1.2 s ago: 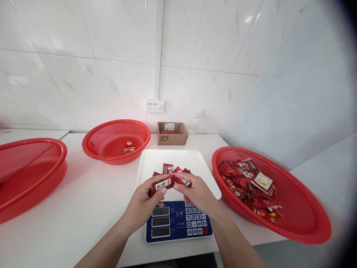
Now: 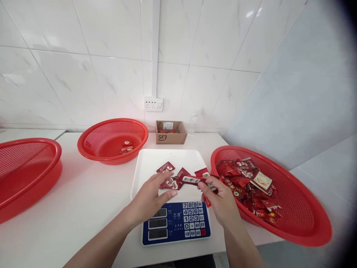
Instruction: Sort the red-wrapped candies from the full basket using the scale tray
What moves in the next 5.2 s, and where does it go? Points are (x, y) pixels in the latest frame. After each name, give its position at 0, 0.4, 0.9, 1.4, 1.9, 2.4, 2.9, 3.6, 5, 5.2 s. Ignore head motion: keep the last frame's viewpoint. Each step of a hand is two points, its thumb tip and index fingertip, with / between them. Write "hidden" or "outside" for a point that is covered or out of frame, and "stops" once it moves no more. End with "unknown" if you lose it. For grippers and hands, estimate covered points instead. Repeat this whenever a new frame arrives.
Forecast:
bunch of dark red candy packets: (190, 180) (168, 200) (148, 188) (153, 188) (144, 192) (137, 194) (135, 196) (135, 199) (139, 201) (132, 199)
red candy with white label: hidden (190, 195) (179, 174) (175, 179) (170, 178) (168, 181) stops
left hand: (175, 189)/(174, 172) (169, 198)/(176, 198) (156, 189)/(157, 186) (154, 185)/(159, 178) (141, 179)/(149, 174) (131, 180)/(143, 177) (128, 182)/(142, 179) (133, 185)/(141, 181) (143, 190)/(146, 182) (136, 188)/(139, 179)
right hand: (198, 181)/(198, 186) (182, 196)/(176, 192) (175, 184)/(171, 179) (159, 192)/(158, 179) (169, 180)/(163, 163) (180, 172)/(172, 160) (172, 180)/(161, 170) (177, 172)/(169, 156) (167, 178)/(162, 172) (166, 176)/(163, 173)

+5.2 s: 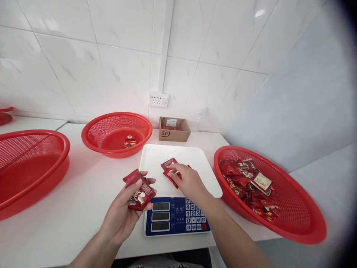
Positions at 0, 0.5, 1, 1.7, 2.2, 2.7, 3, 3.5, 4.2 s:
red and white floral candy packet: hidden hidden hidden hidden hidden hidden (265, 188) (259, 188) (246, 189)
red candy with white label: (171, 176) (174, 175) (180, 172) (210, 171) hidden hidden hidden hidden hidden
left hand: (144, 181)/(145, 173) (144, 182)/(146, 175) (144, 183)/(147, 176) (145, 185)/(147, 177) (151, 190)/(147, 174) (152, 192)/(148, 176) (150, 193)/(147, 176) (149, 193)/(147, 178) (148, 186)/(148, 177)
right hand: (171, 171)/(168, 168) (174, 176)/(169, 167) (179, 175)/(172, 166) (207, 171)/(202, 164) unknown

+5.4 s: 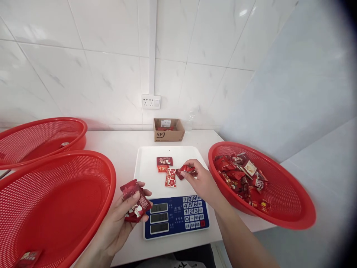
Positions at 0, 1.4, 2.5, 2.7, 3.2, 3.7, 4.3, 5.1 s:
bunch of dark red candy packets: (136, 202) (144, 197) (146, 197) (141, 198) (145, 199) (133, 204) (136, 205) (172, 227)
square maroon candy packet: (181, 173) (181, 173) (181, 173) (181, 173) (181, 173) (181, 173) (191, 174) (189, 178)
red and yellow candy packet: hidden hidden hidden hidden (223, 154) (173, 161) (177, 158) (177, 158)
left hand: (143, 191)/(143, 184) (152, 189)/(151, 178) (152, 188)/(151, 183) (150, 192)/(147, 183) (151, 189)/(153, 184) (140, 191)/(144, 187) (142, 193)/(147, 190) (176, 245)/(179, 199)
right hand: (182, 170)/(184, 167) (185, 171)/(185, 173) (239, 178)/(232, 170) (235, 167)/(236, 170) (229, 150)/(232, 161) (183, 165)/(180, 157) (162, 186)/(158, 169) (179, 247)/(168, 216)

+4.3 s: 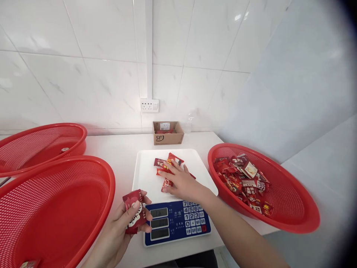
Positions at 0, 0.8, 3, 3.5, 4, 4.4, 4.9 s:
bunch of dark red candy packets: (135, 211) (172, 233) hidden hidden hidden hidden hidden
red plastic basket: (53, 212) (53, 212) (81, 176) (101, 148) (98, 153) (85, 151) (89, 156)
left hand: (140, 199)/(146, 195) (176, 252)/(178, 204) (126, 172)/(131, 158) (109, 159)/(123, 145) (120, 164)/(132, 151) (119, 153)/(125, 141) (152, 164)/(153, 155)
right hand: (162, 191)/(158, 173) (178, 255)/(167, 222) unknown

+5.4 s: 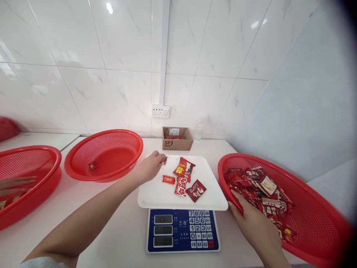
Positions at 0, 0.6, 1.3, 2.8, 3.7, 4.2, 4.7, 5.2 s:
oblong maroon candy packet: (163, 160) (116, 162) (116, 162) (116, 162) (116, 162) hidden hidden hidden
square maroon candy packet: (196, 191) (196, 191) (196, 191) (196, 191) (201, 192) (153, 153) hidden hidden
small orange-red candy: (168, 179) (171, 181) (126, 156) (126, 156) (126, 156) hidden hidden hidden
red and white floral candy packet: (181, 186) (181, 186) (181, 186) (182, 189) (125, 159) stops
left hand: (158, 163)/(165, 160) (170, 184)/(176, 183) (155, 155)/(155, 151) (175, 192)/(187, 188) (202, 200)/(205, 190) (153, 158)/(157, 153) unknown
right hand: (233, 199)/(232, 191) (233, 200)/(232, 191) (234, 200)/(232, 191) (234, 202)/(233, 192) (234, 202)/(232, 192) (233, 202)/(232, 191) (242, 200)/(233, 193) (252, 218)/(244, 191)

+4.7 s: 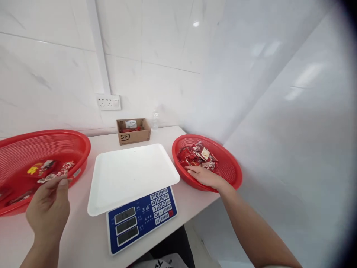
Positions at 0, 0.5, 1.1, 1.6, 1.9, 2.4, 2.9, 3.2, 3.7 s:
small red and brown candy: hidden hidden (200, 155) (130, 173) stops
long red and white candy packet: hidden hidden hidden hidden hidden hidden (205, 169) (204, 159) (152, 172)
right hand: (189, 172)/(183, 169) (197, 182)/(192, 164) (203, 158)/(200, 157) (146, 159)/(145, 156) (149, 160)/(146, 155) (198, 175)/(198, 162) (206, 174)/(201, 172) (207, 157)/(204, 155) (151, 161)/(147, 160)

